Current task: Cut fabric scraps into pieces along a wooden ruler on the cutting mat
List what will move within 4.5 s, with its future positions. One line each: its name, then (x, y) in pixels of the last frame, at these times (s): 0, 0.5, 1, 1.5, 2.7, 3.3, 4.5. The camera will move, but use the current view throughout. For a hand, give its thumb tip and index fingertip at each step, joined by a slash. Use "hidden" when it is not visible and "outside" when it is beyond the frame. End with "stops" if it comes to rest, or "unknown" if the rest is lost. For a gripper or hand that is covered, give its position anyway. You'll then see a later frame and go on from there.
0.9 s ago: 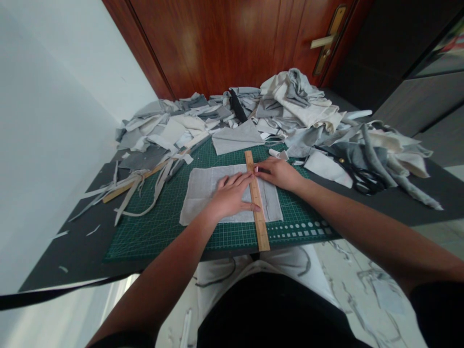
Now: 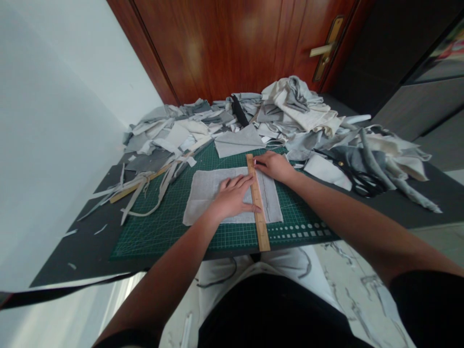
wooden ruler: (257, 200) (257, 201) (249, 202) (236, 201) (226, 198) (230, 195) (230, 194)
black tailor's scissors: (357, 177) (357, 177) (357, 177) (357, 177) (350, 171) (372, 176) (287, 271)
pink tailor's chalk: (255, 162) (281, 161) hidden hidden hidden (388, 202) (388, 202)
left hand: (261, 207)/(256, 178) (261, 210)/(256, 178) (253, 202)/(253, 184) (241, 200)/(247, 186) (248, 224)/(249, 207) (249, 217)/(245, 213) (250, 215)/(248, 217)
right hand: (255, 166)/(251, 163) (281, 164)/(278, 158) (377, 195)/(378, 191) (383, 197)/(385, 197) (360, 186)/(366, 179) (379, 179)/(376, 185) (293, 285)/(288, 306)

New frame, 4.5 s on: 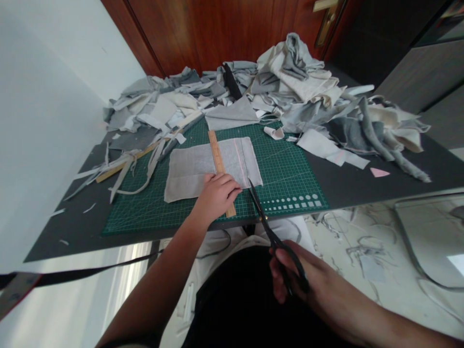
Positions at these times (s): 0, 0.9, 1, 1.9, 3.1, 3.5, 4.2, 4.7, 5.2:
black tailor's scissors: (273, 237) (267, 232) (267, 233) (261, 232) (256, 221) (256, 219) (255, 210) (256, 206) (257, 213)
right hand: (277, 248)/(272, 267) (265, 242)/(270, 257) (263, 244)/(269, 256) (250, 239)/(261, 249) (247, 237)/(258, 237) (245, 235)/(256, 234) (246, 224)/(258, 226) (251, 222)/(261, 223) (251, 231)/(261, 232)

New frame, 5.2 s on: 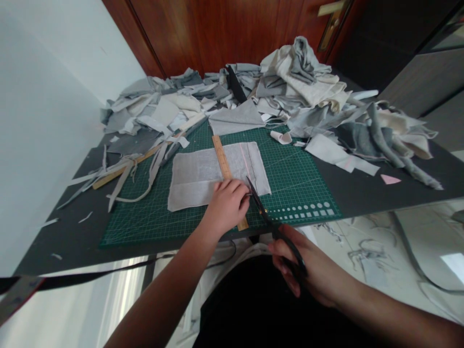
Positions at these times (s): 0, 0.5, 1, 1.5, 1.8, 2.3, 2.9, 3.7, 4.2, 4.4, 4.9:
black tailor's scissors: (272, 224) (267, 216) (266, 212) (262, 204) (261, 203) (256, 198) (253, 191) (248, 182) (246, 177) (245, 173) (243, 168)
right hand: (267, 245)/(275, 244) (261, 232)/(272, 233) (261, 228)/(271, 229) (257, 221)/(267, 223) (255, 223)/(265, 220) (249, 213)/(261, 216) (248, 205)/(256, 211) (240, 195)/(251, 204) (236, 186)/(248, 200) (234, 182)/(246, 196) (234, 176)/(247, 190)

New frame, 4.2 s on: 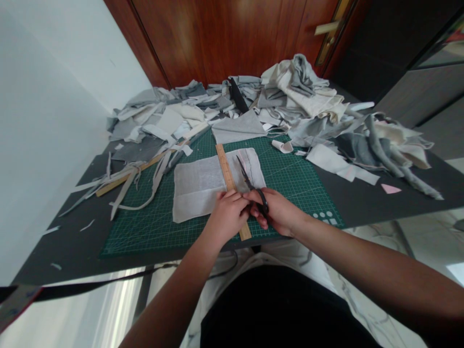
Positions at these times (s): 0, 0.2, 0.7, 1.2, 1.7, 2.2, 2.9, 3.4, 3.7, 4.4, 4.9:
wooden ruler: (231, 188) (231, 188) (231, 188) (231, 188) (231, 188) (231, 188) (228, 189) (210, 175) (139, 192) (154, 201) (154, 201)
light grey rectangular cloth: (218, 185) (217, 185) (217, 185) (215, 186) (213, 185) (213, 186) (210, 188) (210, 188) (210, 188) (241, 191) (240, 194)
black tailor's scissors: (252, 188) (250, 183) (249, 178) (247, 174) (245, 169) (246, 168) (304, 167) (308, 172) stops
narrow light grey fabric strip: hidden hidden hidden hidden (251, 153) (251, 153) (286, 155) stops
left hand: (247, 208)/(250, 212) (247, 208)/(250, 212) (249, 207)/(250, 210) (251, 207)/(252, 210) (249, 207)/(252, 210) (249, 207)/(250, 211) (233, 197)/(233, 186) (203, 194)/(213, 180) (148, 199)/(160, 189) (241, 247)/(243, 223) (220, 207)/(218, 211)
right hand: (241, 196)/(253, 209) (239, 191)/(251, 205) (238, 185)/(251, 199) (235, 178)/(247, 190) (233, 170)/(243, 179) (233, 172)/(243, 176) (312, 187)/(313, 182) (260, 206)/(250, 187) (251, 218)/(241, 208) (281, 220)/(275, 219) (276, 217)/(269, 215)

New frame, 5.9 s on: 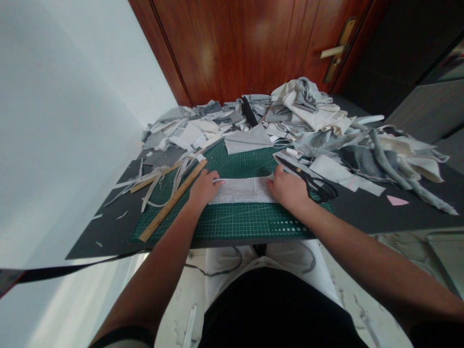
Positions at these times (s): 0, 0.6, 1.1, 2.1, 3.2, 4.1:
light grey rectangular cloth: (243, 190) (237, 191) (251, 193) (251, 192) outside (300, 91)
left hand: (222, 182)/(219, 183) (213, 197)/(214, 195) (234, 215)/(237, 200) (243, 195)/(240, 193) (192, 143)/(191, 140) (184, 144)/(182, 138)
right hand: (269, 179)/(275, 176) (232, 209)/(231, 208) (261, 192)/(256, 193) (249, 207)/(251, 192) (370, 32)/(373, 7) (299, 102)/(306, 93)

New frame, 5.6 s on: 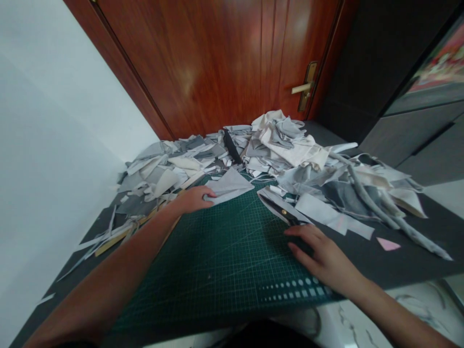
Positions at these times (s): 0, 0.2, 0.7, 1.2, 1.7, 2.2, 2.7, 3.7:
grey creased cloth: (229, 187) (231, 199) (229, 228) (217, 245) (217, 219) (210, 193) (235, 260) (274, 154)
left hand: (210, 204)/(215, 200) (214, 223)/(223, 218) (220, 211)/(218, 212) (204, 210)/(201, 210) (182, 213)/(177, 218) (154, 195)/(150, 191) (209, 256)/(204, 208) (156, 194)/(154, 194)
right hand: (292, 244)/(284, 237) (266, 246)/(260, 238) (233, 211)/(230, 209) (214, 213)/(214, 207) (218, 164)/(208, 163) (255, 135)/(247, 126) (193, 214)/(209, 215) unknown

